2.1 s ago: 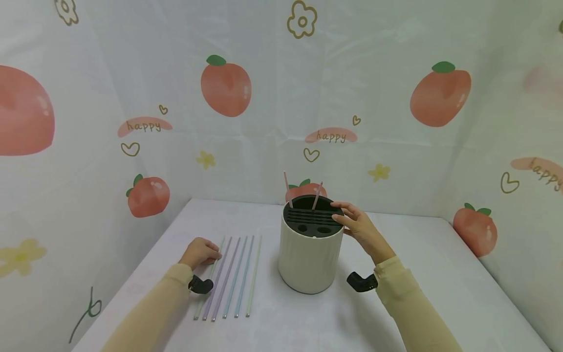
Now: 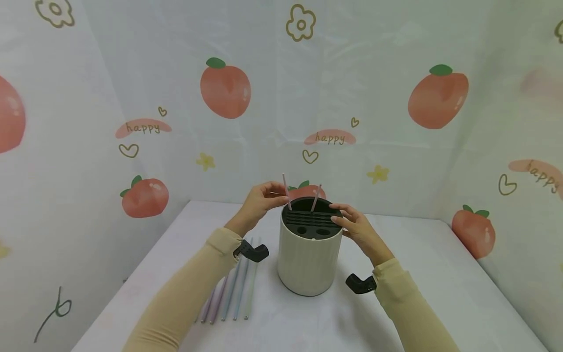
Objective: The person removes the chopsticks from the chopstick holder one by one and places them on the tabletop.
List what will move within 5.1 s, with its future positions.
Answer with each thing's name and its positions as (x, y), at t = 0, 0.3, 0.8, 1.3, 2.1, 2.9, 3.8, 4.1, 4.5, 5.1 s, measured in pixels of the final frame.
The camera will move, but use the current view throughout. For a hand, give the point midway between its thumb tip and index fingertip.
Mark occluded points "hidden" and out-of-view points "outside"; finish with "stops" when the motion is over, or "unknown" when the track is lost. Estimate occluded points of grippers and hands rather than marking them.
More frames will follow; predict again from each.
pink chopstick: (288, 193) (288, 192) (285, 184) (239, 156) (205, 262) (204, 276) (205, 279) (207, 288) stops
left hand: (285, 196) (286, 198) (284, 183) (226, 135) (209, 233) (208, 257) (209, 258) (213, 239) (248, 196) (309, 191)

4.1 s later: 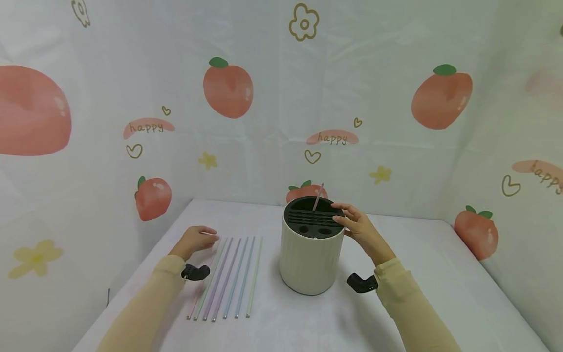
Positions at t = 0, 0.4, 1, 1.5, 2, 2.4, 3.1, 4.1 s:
pink chopstick: (318, 198) (318, 198) (318, 198) (317, 198) (308, 182) (255, 148) (207, 238) (199, 272)
left hand: (214, 238) (249, 195) (310, 190) (318, 201) (308, 176) (239, 119) (208, 208) (206, 254)

